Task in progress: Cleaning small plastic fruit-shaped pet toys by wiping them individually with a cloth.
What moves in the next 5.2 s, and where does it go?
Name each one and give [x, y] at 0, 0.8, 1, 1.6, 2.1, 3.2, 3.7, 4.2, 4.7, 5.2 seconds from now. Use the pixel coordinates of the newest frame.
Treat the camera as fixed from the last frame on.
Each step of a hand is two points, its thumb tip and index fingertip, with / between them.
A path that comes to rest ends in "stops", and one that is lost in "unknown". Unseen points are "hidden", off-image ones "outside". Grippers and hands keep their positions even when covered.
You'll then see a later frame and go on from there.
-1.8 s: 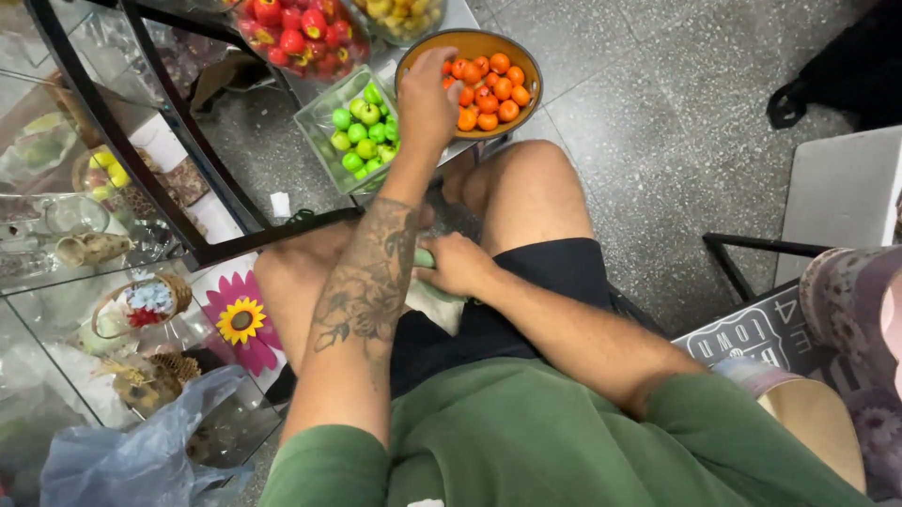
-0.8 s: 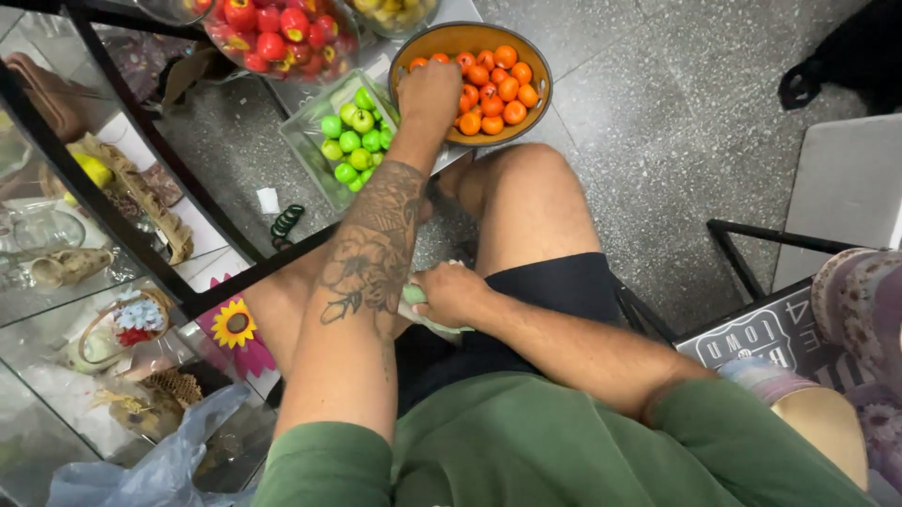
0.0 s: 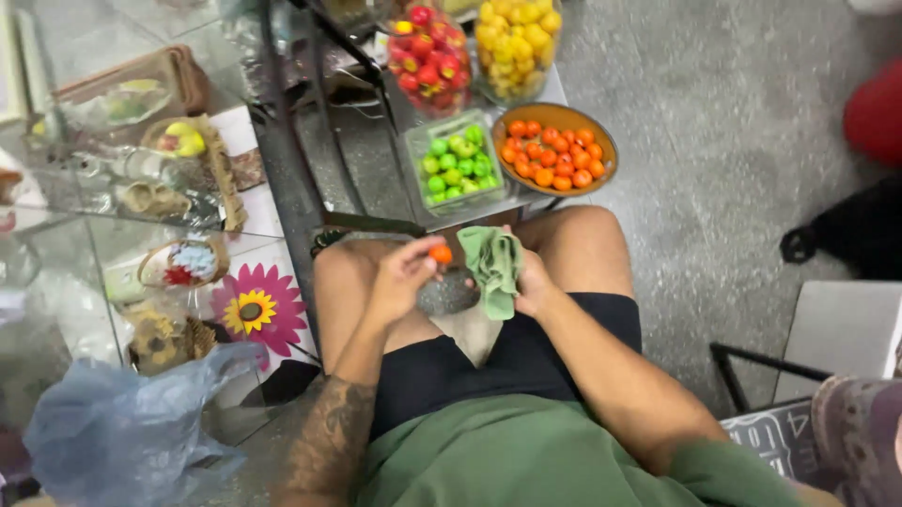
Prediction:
green cloth: [493, 268] [438, 276] [437, 280] [447, 273] [454, 261] stops
left hand: [434, 262]/[438, 239] [444, 253]/[450, 249] [444, 251]/[447, 256] [445, 255]/[445, 251] [440, 255]/[446, 241] [444, 260]/[454, 250] stops
right hand: [506, 229]/[484, 247] [436, 264]/[444, 242] [430, 276]/[434, 254] [435, 271]/[452, 264] [442, 264]/[456, 253] [439, 276]/[451, 250] [436, 275]/[448, 250] [441, 269]/[454, 261] stops

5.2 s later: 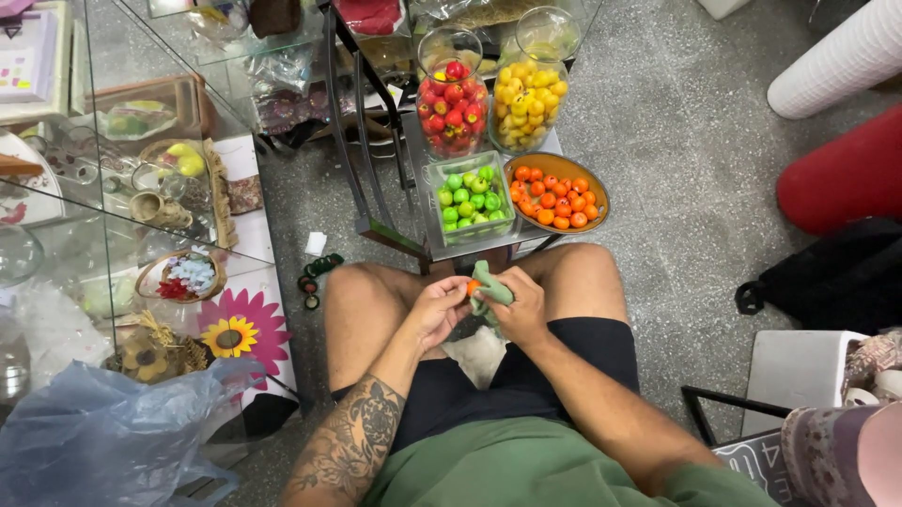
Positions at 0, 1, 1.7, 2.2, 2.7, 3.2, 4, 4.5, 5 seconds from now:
green cloth: [489, 289] [485, 287] [494, 287] [487, 317] [497, 306] [485, 311] [511, 350] [510, 347] [488, 324]
small orange plastic fruit: [474, 286] [471, 289] [471, 289] [545, 228] hidden hidden hidden hidden hidden
left hand: [466, 282]/[473, 279] [466, 287]/[470, 289] [462, 288]/[469, 285] [547, 242]/[540, 211] [623, 184]/[636, 156] [660, 344]/[673, 305] [376, 256]/[557, 208] [537, 333]/[525, 320] outside
right hand: [477, 291]/[486, 282] [471, 293]/[483, 282] [480, 283]/[493, 286] [470, 324]/[477, 309] [495, 321]/[492, 302] [478, 326]/[487, 315] [474, 314]/[485, 301] [469, 315]/[482, 309] [468, 317]/[480, 310]

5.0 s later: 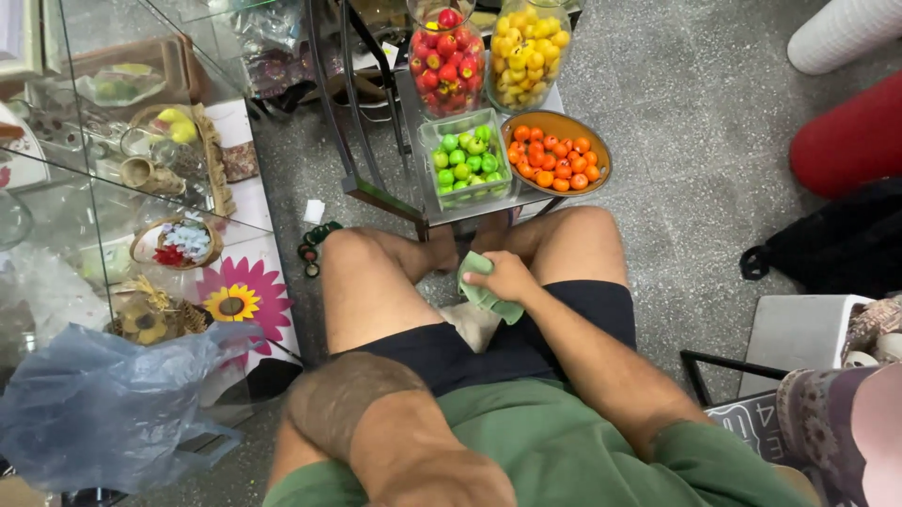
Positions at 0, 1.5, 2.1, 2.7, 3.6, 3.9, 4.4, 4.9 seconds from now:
green cloth: [485, 287] [464, 258] [473, 266] [469, 265] [475, 253] [469, 253] [469, 260] [467, 262]
left hand: [580, 499]/[558, 462] [467, 247]/[457, 244] [473, 268]/[461, 249] [466, 265]/[457, 253] [479, 247]/[478, 242] [475, 247]/[463, 238] [473, 245]/[466, 244] [467, 246]/[468, 252]
right hand: [464, 281]/[477, 274] [487, 257]/[487, 240] [541, 166]/[543, 152] [536, 157]/[528, 154] [486, 259]/[483, 243] [487, 256]/[479, 235] [483, 261]/[474, 232] [483, 264]/[475, 235]

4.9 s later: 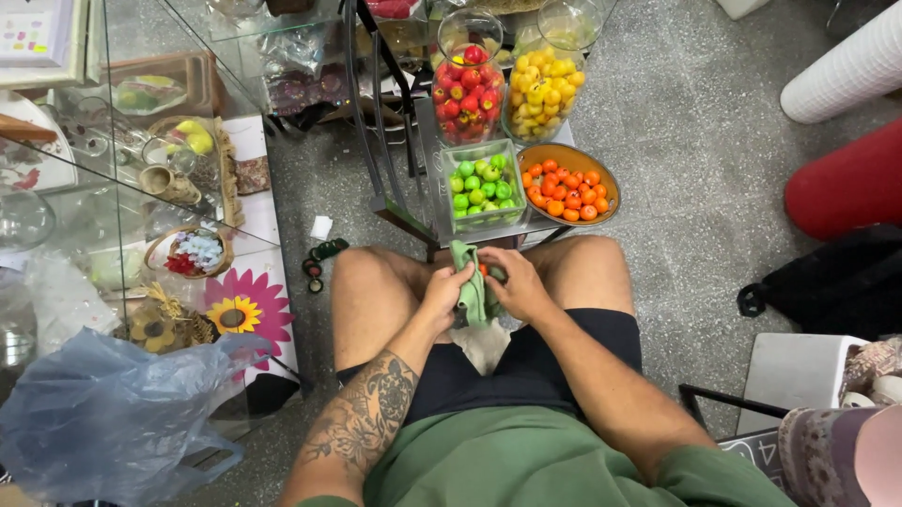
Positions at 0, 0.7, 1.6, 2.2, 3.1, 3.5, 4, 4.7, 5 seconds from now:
green cloth: [469, 282] [472, 282] [470, 280] [470, 282] [491, 270] [486, 268] [473, 263] stops
small orange plastic fruit: [483, 269] [488, 268] [485, 268] [483, 270] [496, 251] [504, 236] [550, 182] hidden hidden
left hand: [471, 266]/[471, 272] [473, 266]/[475, 272] [473, 267]/[471, 269] [471, 269]/[469, 271] [477, 281]/[488, 254] [479, 280]/[481, 256] [468, 262]/[470, 258] stops
right hand: [487, 283]/[480, 255] [484, 280]/[483, 250] [484, 283]/[485, 246] [485, 285]/[479, 250] [498, 266]/[498, 245] [501, 244]/[503, 229] [547, 191]/[546, 175] [556, 164]/[554, 153] [544, 165]/[545, 158]

